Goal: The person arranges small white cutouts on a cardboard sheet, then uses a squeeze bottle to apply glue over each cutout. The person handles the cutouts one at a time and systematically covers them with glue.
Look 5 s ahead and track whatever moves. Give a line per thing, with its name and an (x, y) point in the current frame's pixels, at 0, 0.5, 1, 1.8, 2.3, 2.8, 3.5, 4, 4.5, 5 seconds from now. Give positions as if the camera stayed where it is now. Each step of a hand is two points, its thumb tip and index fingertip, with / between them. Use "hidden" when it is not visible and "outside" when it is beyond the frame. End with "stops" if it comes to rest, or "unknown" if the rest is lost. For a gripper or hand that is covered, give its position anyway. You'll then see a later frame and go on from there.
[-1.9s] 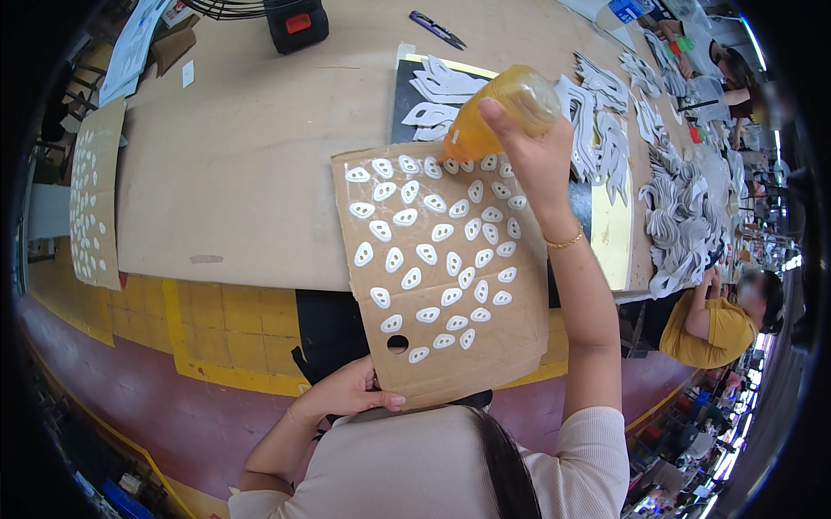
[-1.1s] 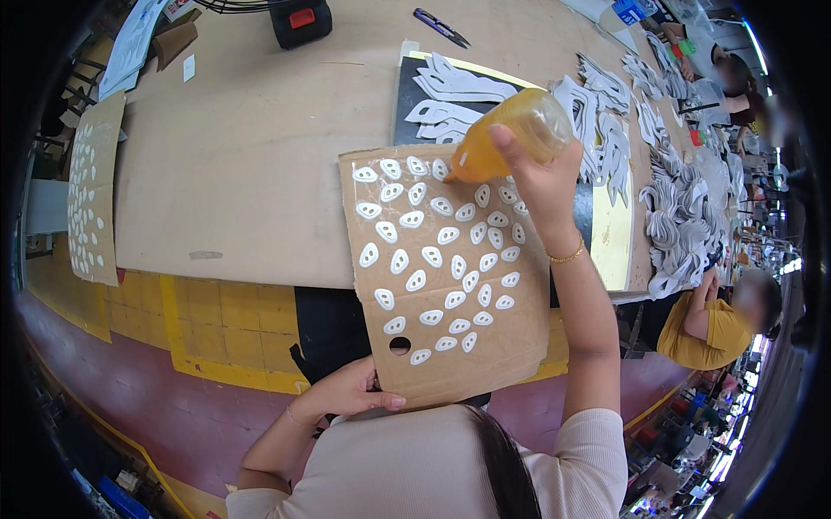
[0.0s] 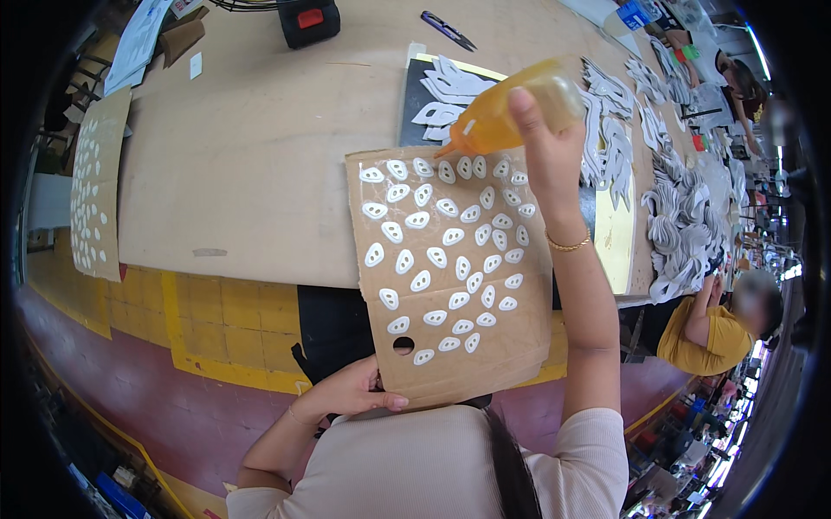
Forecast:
squeeze bottle of amber glue: (514, 109) (494, 109) (486, 132) (500, 105) (463, 103) (447, 126) (467, 111) (434, 106) (432, 124) (402, 123)
right hand: (518, 93)/(512, 88) (471, 105)/(481, 96) (455, 138)/(474, 118) (472, 94)/(480, 87) (437, 100)/(451, 87) (406, 139)/(431, 112) (440, 102)/(454, 94) (402, 106)/(421, 92) (394, 135)/(418, 109) (360, 142)/(388, 115)

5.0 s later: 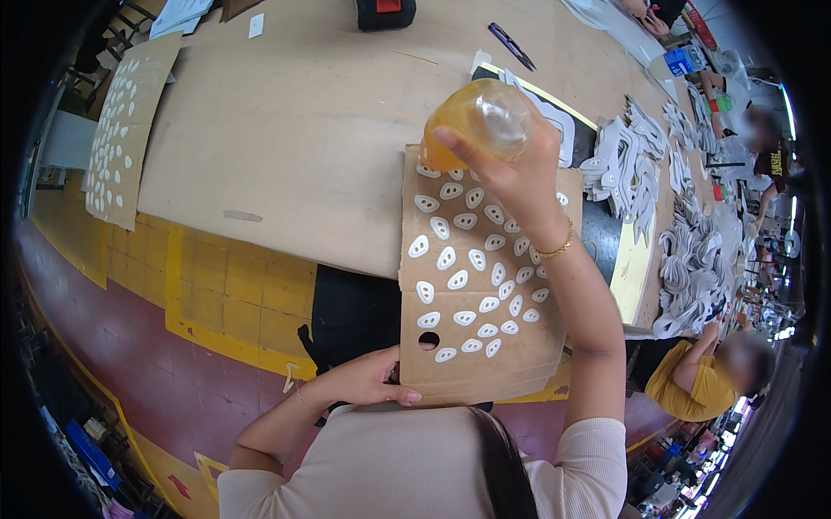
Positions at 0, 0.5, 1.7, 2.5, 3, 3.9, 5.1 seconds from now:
squeeze bottle of amber glue: (476, 126) (542, 129) (515, 150) (523, 143) (514, 145) (464, 170) (551, 148)
right hand: (435, 135)/(463, 115) (540, 113)/(533, 108) (477, 156)/(500, 132) (488, 146)/(510, 126) (499, 136)/(503, 130) (423, 194)/(449, 162) (544, 138)/(545, 130)

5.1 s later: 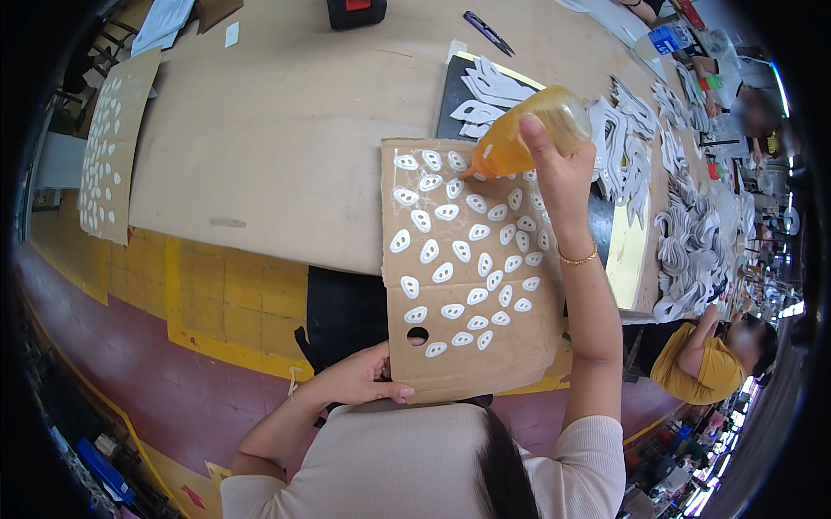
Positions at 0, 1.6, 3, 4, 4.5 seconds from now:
squeeze bottle of amber glue: (530, 131) (564, 132) (479, 208) (471, 180) (451, 228)
right hand: (521, 121)/(523, 113) (607, 108)/(566, 102) (434, 223)/(465, 200) (442, 186)/(458, 160) (407, 247)/(437, 221)

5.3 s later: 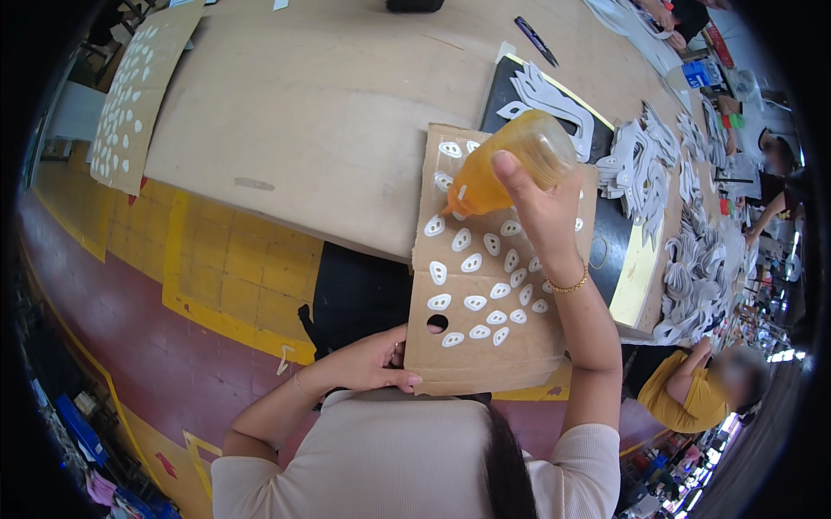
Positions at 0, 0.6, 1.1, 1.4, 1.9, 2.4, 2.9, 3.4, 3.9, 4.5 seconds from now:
squeeze bottle of amber glue: (512, 163) (576, 160) (533, 161) (497, 156) (505, 183) (545, 188) (534, 235) (534, 218) (587, 226) (551, 231)
right hand: (490, 158)/(500, 146) (615, 139)/(582, 124) (534, 147)/(527, 137) (470, 152)/(477, 138) (460, 200)/(488, 158) (530, 184)/(536, 169) (500, 245)/(528, 220) (489, 235)/(528, 199) (615, 221)/(602, 199) (537, 230)/(548, 207)

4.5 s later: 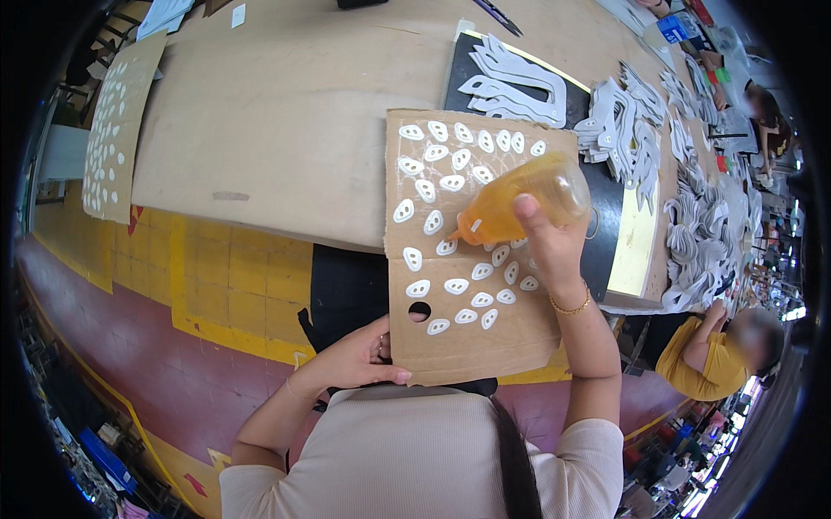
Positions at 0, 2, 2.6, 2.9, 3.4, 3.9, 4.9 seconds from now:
squeeze bottle of amber glue: (525, 201) (565, 185) (537, 170) (517, 168) (533, 144) (592, 147) (545, 143)
right hand: (508, 201)/(520, 176) (581, 181)/(581, 162) (522, 170)/(539, 153) (484, 177)/(510, 153) (500, 150)/(524, 128) (609, 137)/(599, 127) (512, 146)/(531, 131)

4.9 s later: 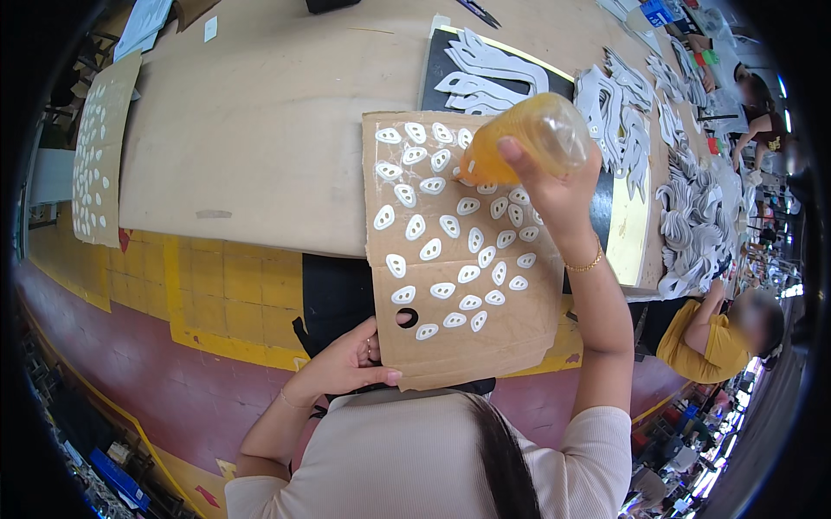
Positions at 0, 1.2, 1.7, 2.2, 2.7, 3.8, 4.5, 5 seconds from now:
squeeze bottle of amber glue: (526, 140) (547, 158) (574, 151) (558, 152) (566, 172) (607, 158) (584, 168) (581, 146)
right hand: (491, 145)/(511, 128) (518, 161)/(544, 141) (571, 141)/(573, 134) (536, 150)/(548, 136) (537, 175)/(560, 153) (628, 149)/(618, 137) (578, 160)/(584, 151) (554, 142)/(573, 133)

